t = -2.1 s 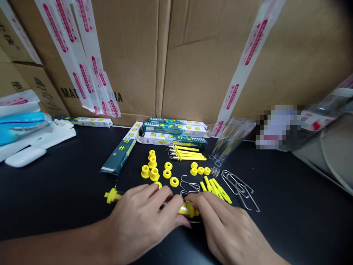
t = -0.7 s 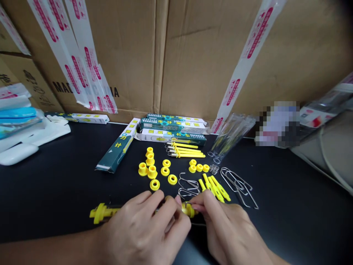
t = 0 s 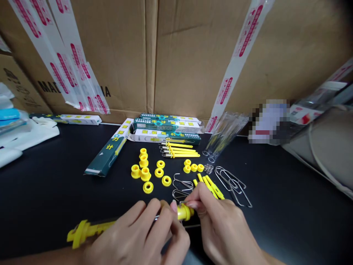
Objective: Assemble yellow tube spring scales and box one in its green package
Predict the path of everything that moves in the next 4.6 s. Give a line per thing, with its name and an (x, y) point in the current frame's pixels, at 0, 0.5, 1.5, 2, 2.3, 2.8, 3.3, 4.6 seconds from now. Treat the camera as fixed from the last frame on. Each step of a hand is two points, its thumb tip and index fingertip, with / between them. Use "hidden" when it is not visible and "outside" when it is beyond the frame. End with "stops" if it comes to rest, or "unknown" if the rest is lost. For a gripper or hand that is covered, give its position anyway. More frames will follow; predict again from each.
clear tube spring scale with yellow caps: (132, 224) (132, 226) (129, 215) (134, 222) (135, 222) (137, 221) (136, 224) (133, 225)
metal wire loop handle: (193, 219) (192, 218) (185, 208) (192, 214) (192, 212) (193, 211) (192, 210) (189, 210)
left hand: (167, 219)/(174, 225) (168, 220)/(176, 227) (176, 214)/(168, 203) (179, 218)/(173, 206) (177, 214)/(174, 200) (178, 213)/(173, 205) (175, 210)/(171, 197) (172, 209)/(170, 196)
right hand: (201, 205)/(189, 211) (199, 200)/(189, 211) (186, 210)/(177, 204) (205, 206)/(187, 219) (205, 202)/(188, 210) (205, 200)/(189, 206) (202, 195)/(188, 202) (195, 198)/(184, 211)

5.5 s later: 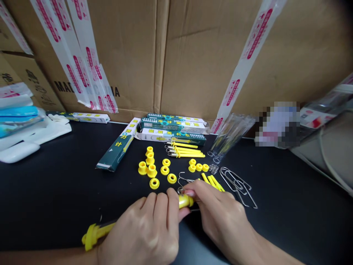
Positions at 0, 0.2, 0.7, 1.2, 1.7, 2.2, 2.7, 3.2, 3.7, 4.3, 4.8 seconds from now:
clear tube spring scale with yellow caps: (141, 218) (143, 215) (147, 206) (152, 206) (150, 204) (150, 209) (148, 207) (149, 206) (149, 209) (146, 206) (144, 214)
metal wire loop handle: (194, 205) (194, 206) (194, 206) (204, 205) (202, 197) (204, 200) (201, 197) (198, 199) (202, 205) (197, 198) (203, 206)
left hand: (179, 206)/(173, 193) (183, 206)/(175, 202) (183, 211)/(174, 200) (186, 209)/(176, 202) (187, 206)/(176, 189) (187, 208)/(179, 193) (185, 205)/(177, 193) (189, 208)/(173, 208) (191, 210)/(175, 209) (176, 199)/(176, 191) (188, 213)/(179, 198)
right hand: (200, 193)/(185, 201) (199, 195)/(183, 201) (190, 189)/(179, 190) (188, 196)/(181, 196) (190, 203)/(186, 185) (183, 213)/(190, 200) (184, 204)/(188, 196) (192, 199)/(187, 193) (189, 210)/(189, 200) (193, 204)/(184, 179) (190, 201)/(189, 198)

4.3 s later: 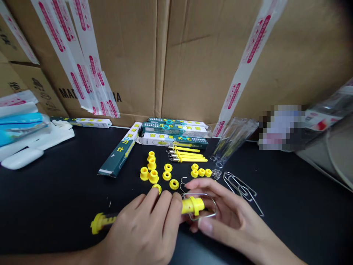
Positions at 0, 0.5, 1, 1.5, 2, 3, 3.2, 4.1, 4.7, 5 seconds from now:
clear tube spring scale with yellow caps: (148, 214) (146, 223) (148, 220) (148, 217) (146, 218) (146, 222) (146, 226) (148, 224) (145, 232) (146, 227)
metal wire loop handle: (201, 206) (207, 216) (208, 218) (198, 208) (195, 215) (207, 214) (210, 218) (209, 218) (214, 226) (209, 221)
left hand: (179, 208)/(179, 198) (192, 222)/(182, 206) (181, 216)/(183, 205) (178, 208)/(177, 199) (161, 209)/(179, 195) (184, 219)/(178, 206) (181, 218)/(178, 208) (183, 218)/(176, 214) (172, 221)/(178, 209) (172, 216)/(175, 211)
right hand: (197, 213)/(187, 186) (194, 210)/(193, 206) (189, 207)/(183, 214) (198, 220)/(197, 203) (209, 222)/(195, 218) (187, 204)/(190, 225) (191, 227)/(194, 219) (192, 239)/(193, 213) (191, 230)/(189, 213) (188, 223)/(190, 218)

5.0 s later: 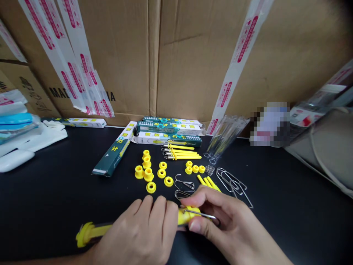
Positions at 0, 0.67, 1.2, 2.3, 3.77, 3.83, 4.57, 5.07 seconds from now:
clear tube spring scale with yellow caps: (140, 224) (137, 217) (138, 215) (139, 217) (141, 208) (141, 208) (138, 208) (138, 208)
metal wire loop handle: (201, 215) (195, 213) (184, 214) (187, 222) (190, 206) (190, 206) (178, 227) (178, 228)
left hand: (165, 211)/(169, 207) (169, 208)/(167, 201) (155, 203)/(164, 201) (159, 217)/(161, 225) (168, 219)/(162, 206) (168, 212)/(163, 206) (150, 205)/(159, 209) (166, 203)/(163, 208)
right hand: (181, 218)/(183, 213) (187, 226)/(181, 196) (199, 223)/(183, 215) (186, 216)/(199, 245) (183, 207)/(175, 197) (182, 206)/(176, 196) (198, 233)/(187, 222) (178, 235)/(179, 203)

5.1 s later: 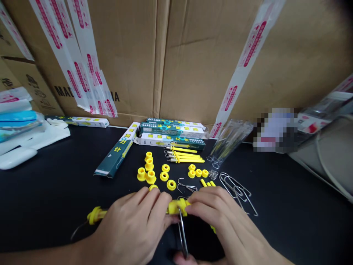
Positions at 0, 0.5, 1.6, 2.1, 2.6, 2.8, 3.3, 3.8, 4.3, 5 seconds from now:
clear tube spring scale with yellow caps: (141, 211) (142, 215) (144, 220) (140, 222) (136, 221) (137, 221) (140, 222) (146, 221) (159, 221) (166, 193)
metal wire loop handle: (183, 234) (190, 206) (187, 221) (190, 214) (191, 220) (192, 222) (194, 221) (197, 231) (206, 228) (220, 196)
left hand: (171, 208)/(166, 212) (177, 216)/(169, 209) (187, 233)/(172, 212) (175, 222)/(169, 206) (156, 209)/(164, 210) (170, 214)/(166, 209) (166, 220)/(173, 212) (179, 225)/(176, 217) (171, 213)/(161, 220) (144, 186)/(145, 193)
right hand: (182, 242)/(184, 208) (196, 208)/(188, 204) (192, 230)/(183, 207) (197, 221)/(188, 209) unknown

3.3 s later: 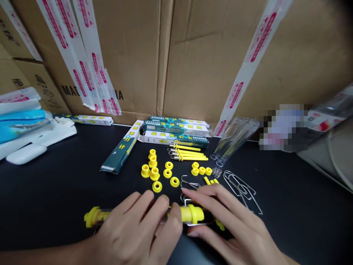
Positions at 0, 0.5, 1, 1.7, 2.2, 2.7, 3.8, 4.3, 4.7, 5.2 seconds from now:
clear tube spring scale with yellow caps: (145, 216) (150, 215) (163, 215) (170, 189) (168, 190) (172, 185) (188, 173) (180, 178) (181, 176) (184, 173)
metal wire loop handle: (197, 217) (200, 227) (209, 224) (224, 194) (219, 196) (226, 193) (242, 186) (228, 190) (229, 191) (235, 189)
left hand: (170, 214)/(177, 208) (183, 220)/(180, 212) (174, 208)/(165, 215) (148, 182)/(149, 189) (166, 197)/(146, 190) (163, 189)/(150, 174) (126, 166)/(125, 167) (140, 175)/(135, 174) (141, 173)/(140, 165) (132, 164)/(141, 167)
right hand: (195, 227)/(184, 195) (188, 235)/(181, 206) (195, 226)/(190, 210) (207, 191)/(198, 178) (207, 192)/(198, 191) (208, 190)/(198, 181) (223, 177)/(219, 177) (209, 183)/(204, 181) (208, 183)/(203, 178) (212, 180)/(209, 176)

